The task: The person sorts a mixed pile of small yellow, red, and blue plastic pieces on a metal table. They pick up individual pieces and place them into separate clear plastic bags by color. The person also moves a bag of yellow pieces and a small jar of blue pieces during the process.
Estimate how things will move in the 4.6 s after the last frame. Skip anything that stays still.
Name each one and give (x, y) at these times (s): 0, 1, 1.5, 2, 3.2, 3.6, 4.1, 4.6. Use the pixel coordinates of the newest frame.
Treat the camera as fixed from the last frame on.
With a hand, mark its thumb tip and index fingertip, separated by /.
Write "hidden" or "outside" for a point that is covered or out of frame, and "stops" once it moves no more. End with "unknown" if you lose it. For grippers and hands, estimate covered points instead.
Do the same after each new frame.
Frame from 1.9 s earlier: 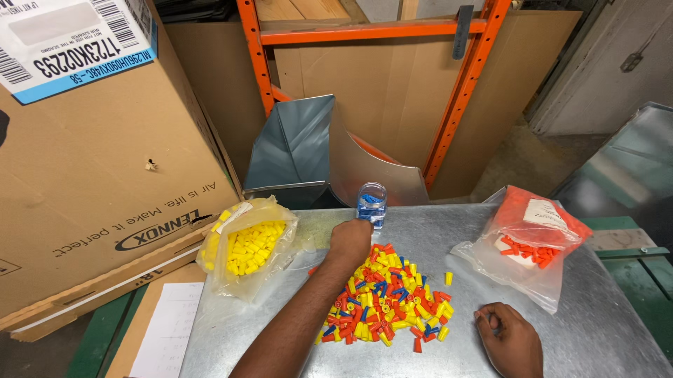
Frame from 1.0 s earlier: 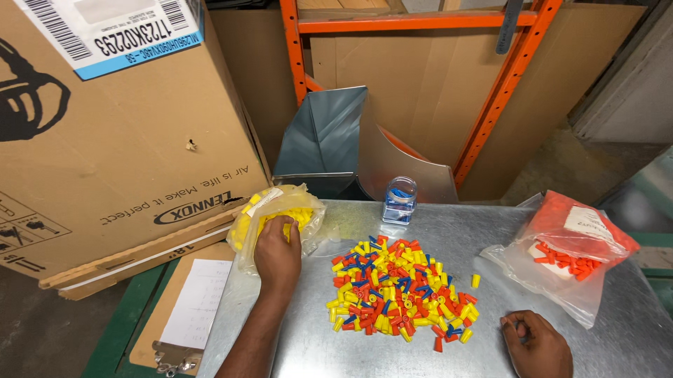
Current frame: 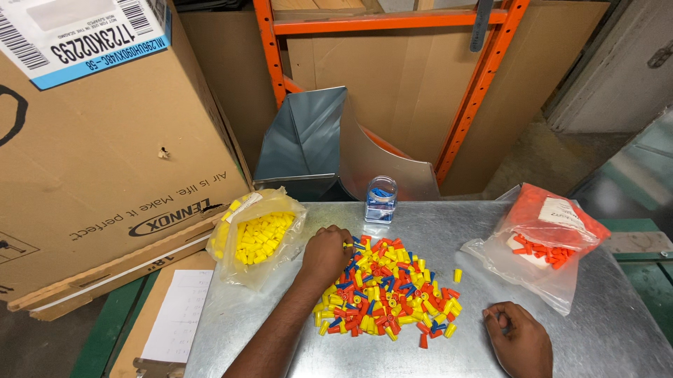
yellow plastic wire connector: (348, 245) (297, 232) hidden hidden hidden hidden hidden hidden
blue plastic wire connector: hidden hidden hidden (350, 228) hidden (372, 179) hidden hidden
left hand: (354, 249)/(352, 238) (304, 228)/(302, 222) (349, 242)/(348, 241) (294, 228)/(291, 221) (354, 231)/(346, 211) (365, 188)/(372, 173) (375, 227)/(363, 220) (470, 259)/(463, 265)

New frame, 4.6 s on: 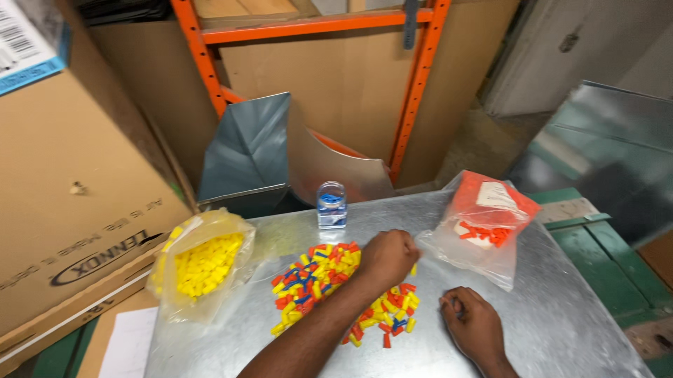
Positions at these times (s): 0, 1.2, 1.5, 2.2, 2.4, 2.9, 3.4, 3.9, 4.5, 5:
yellow plastic wire connector: (413, 270) (381, 267) (231, 250) hidden hidden hidden hidden hidden hidden hidden
red plastic wire connector: hidden hidden hidden (409, 288) (409, 288) (409, 288) (409, 288) (409, 288) (409, 288) (450, 254)
left hand: (419, 252)/(414, 259) (372, 274)/(383, 260) (234, 258)/(228, 243) (403, 326)/(396, 316) (380, 326)/(379, 310) (260, 326)/(250, 308) (258, 327)/(249, 308) (260, 319)/(254, 299) (254, 325)/(247, 304) (255, 329)/(247, 306)
right hand: (444, 302)/(446, 303) (445, 304)/(446, 304) (443, 301)/(445, 302) (443, 304)/(442, 306) (442, 305)/(442, 296) (423, 312)/(407, 292) (421, 299)/(412, 284) (236, 242)/(236, 234) (406, 274)/(398, 268) (452, 260)/(450, 252)

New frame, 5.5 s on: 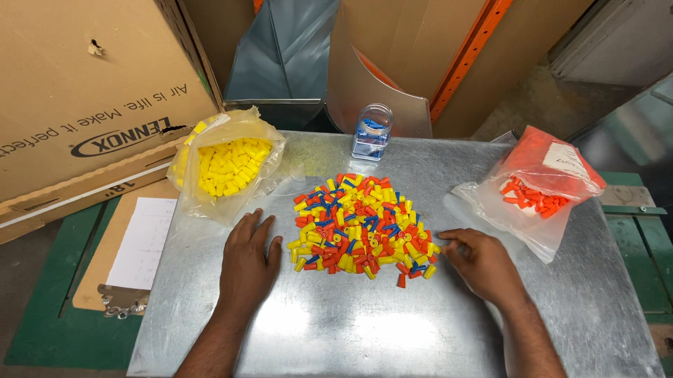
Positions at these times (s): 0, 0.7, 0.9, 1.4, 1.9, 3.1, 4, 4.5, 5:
yellow plastic wire connector: (435, 249) (419, 217) (329, 202) hidden hidden hidden hidden hidden hidden
yellow plastic wire connector: hidden hidden (431, 243) (431, 243) (431, 243) (434, 244) (246, 154) hidden hidden
right hand: (451, 250)/(440, 237) (422, 231)/(420, 217) (335, 213)/(332, 196) (296, 178)/(292, 169) (438, 231)/(435, 225) (428, 253)/(428, 237) (249, 175)/(249, 143) (435, 198)/(431, 187) (428, 238)/(421, 233)

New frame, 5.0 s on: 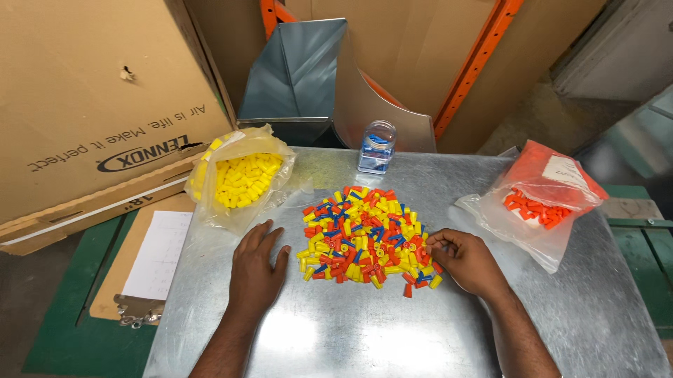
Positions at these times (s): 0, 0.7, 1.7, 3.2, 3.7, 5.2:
yellow plastic wire connector: (428, 248) (381, 195) hidden hidden hidden hidden
yellow plastic wire connector: hidden hidden (414, 217) (413, 215) (404, 195) hidden
right hand: (432, 249)/(425, 245) (391, 192)/(383, 189) (436, 237)/(438, 225) (419, 210)/(414, 207) (415, 190)/(408, 190) (401, 213)/(397, 201)

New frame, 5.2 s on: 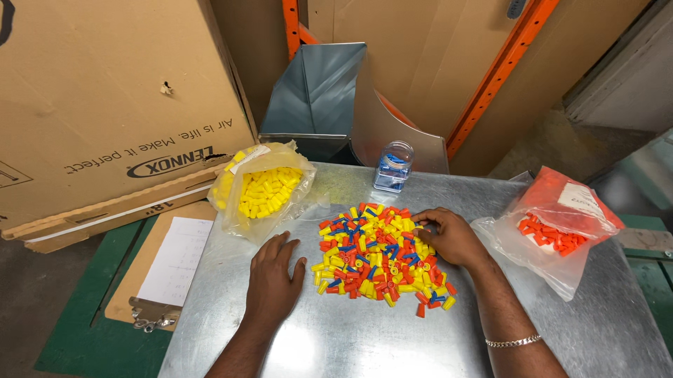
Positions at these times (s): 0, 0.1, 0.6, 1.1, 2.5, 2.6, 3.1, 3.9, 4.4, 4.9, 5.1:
yellow plastic wire connector: (417, 229) (418, 228) (417, 218) (316, 204) hidden hidden hidden hidden hidden hidden hidden
yellow plastic wire connector: hidden hidden hidden hidden (420, 221) (420, 209) (288, 194) hidden hidden hidden hidden
right hand: (416, 232)/(412, 220) (416, 231)/(413, 221) (424, 219)/(418, 215) (322, 200)/(318, 204) (426, 221)/(425, 224) (426, 211)/(424, 209) (287, 198)/(283, 189) (414, 219)/(410, 212) (412, 218)/(409, 215) (413, 217)/(411, 211) (411, 213)/(407, 205)

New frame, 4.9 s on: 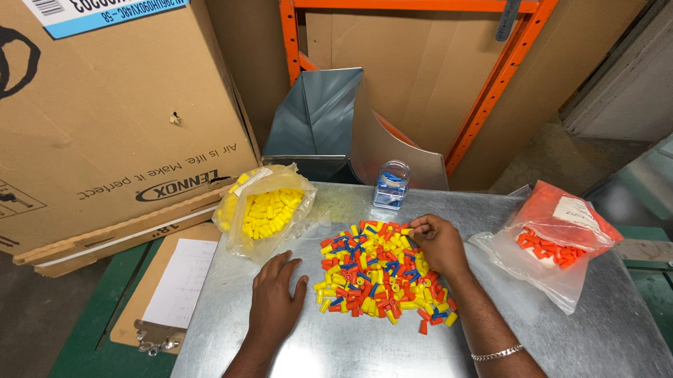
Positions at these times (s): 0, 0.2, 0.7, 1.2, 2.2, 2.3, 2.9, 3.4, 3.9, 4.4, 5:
yellow plastic wire connector: hidden hidden hidden hidden (308, 226) (285, 210) hidden hidden hidden hidden hidden
yellow plastic wire connector: hidden hidden hidden hidden hidden hidden hidden (410, 224) (287, 213) hidden hidden
right hand: (412, 233)/(409, 227) (409, 229)/(405, 221) (302, 218)/(295, 202) (398, 209)/(392, 209) (314, 222)/(308, 222) (291, 215)/(286, 201) (407, 220)/(401, 220) (407, 227)/(406, 225) (287, 219)/(288, 207) (390, 210)/(386, 213) (400, 229)/(393, 222)

